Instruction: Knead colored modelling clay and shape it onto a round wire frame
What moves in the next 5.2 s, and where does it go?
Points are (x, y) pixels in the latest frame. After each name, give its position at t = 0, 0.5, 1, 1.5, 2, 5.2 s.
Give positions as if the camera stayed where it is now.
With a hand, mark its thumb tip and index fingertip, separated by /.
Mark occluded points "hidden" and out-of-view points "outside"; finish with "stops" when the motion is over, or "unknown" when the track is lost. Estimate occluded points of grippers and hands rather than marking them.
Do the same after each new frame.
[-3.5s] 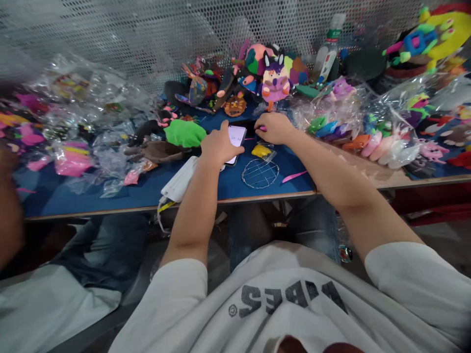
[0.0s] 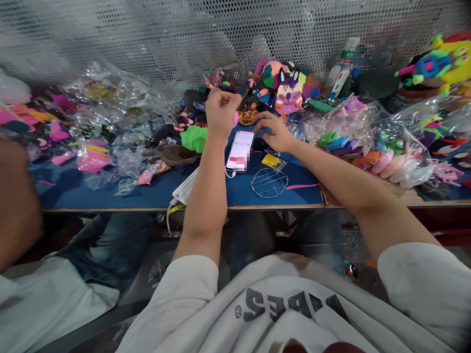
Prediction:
pink-purple modelling clay lump: hidden (270, 125) (299, 150) (310, 153) (318, 164) (290, 128)
right hand: (265, 134)/(256, 132) (277, 129)/(278, 110) (246, 160)/(240, 143) (243, 156)/(239, 146) (247, 172)/(240, 164) (290, 134)/(287, 123)

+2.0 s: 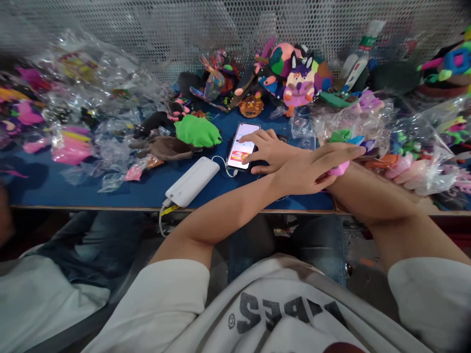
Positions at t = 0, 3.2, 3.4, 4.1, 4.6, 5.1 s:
pink-purple modelling clay lump: (339, 170) (304, 125) (305, 126) (300, 125) (302, 129) (295, 126)
left hand: (330, 170)/(360, 153) (305, 121)/(317, 115) (315, 137)/(311, 114) (301, 124)/(307, 112) (309, 126)/(308, 122) (295, 112)/(297, 104)
right hand: (252, 173)/(244, 162) (303, 131)/(299, 119) (307, 127)/(306, 131) (309, 136)/(304, 106) (311, 127)/(302, 110) (299, 144)/(296, 130)

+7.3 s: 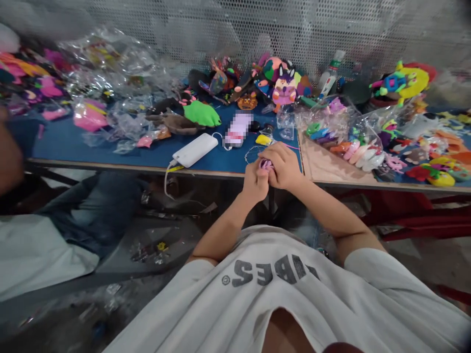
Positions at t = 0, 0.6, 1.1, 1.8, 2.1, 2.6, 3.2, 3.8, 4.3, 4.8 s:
pink-purple modelling clay lump: (266, 165) (272, 173) (282, 178) (284, 193) (289, 193) (289, 196) (291, 185) (293, 186) (281, 202) (282, 194)
left hand: (265, 167)/(271, 165) (250, 174)/(270, 163) (281, 179)/(275, 186) (281, 199)/(286, 186) (279, 193)/(267, 202) (289, 207)/(287, 195) (263, 193)/(278, 175) (268, 189)/(271, 184) (280, 202)/(280, 201) (276, 198)/(281, 177)
right hand: (267, 168)/(259, 153) (282, 188)/(282, 181) (285, 189)/(291, 171) (285, 199)/(292, 186) (300, 187)/(296, 182) (279, 203)/(283, 192) (304, 196)/(314, 191) (310, 189)/(322, 186) (282, 202)/(281, 193) unknown

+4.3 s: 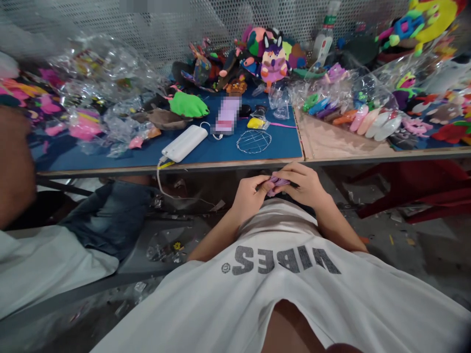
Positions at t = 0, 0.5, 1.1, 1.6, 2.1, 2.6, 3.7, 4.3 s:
pink-purple modelling clay lump: (277, 184) (274, 173) (291, 159) (273, 189) (295, 167) (279, 184) (274, 174) (278, 188)
left hand: (275, 185)/(277, 185) (265, 178)/(273, 156) (228, 177)/(265, 163) (264, 198)/(281, 183) (243, 175)/(261, 182) (269, 187)/(264, 197) (246, 181)/(264, 174) (284, 193)/(277, 199)

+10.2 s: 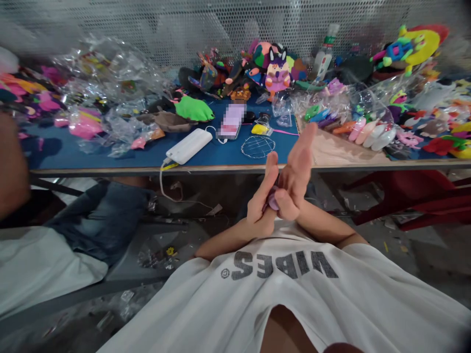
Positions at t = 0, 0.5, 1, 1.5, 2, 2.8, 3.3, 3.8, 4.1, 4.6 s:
pink-purple modelling clay lump: (274, 201) (267, 201) (293, 170) (276, 178) (260, 184) (258, 177) (263, 174) (269, 208) (267, 218) (268, 205)
yellow clay in clear wrapper: (260, 129) (260, 129) (260, 129) (260, 129) (260, 129) (264, 126) (275, 156) (284, 212) (290, 229) (293, 195)

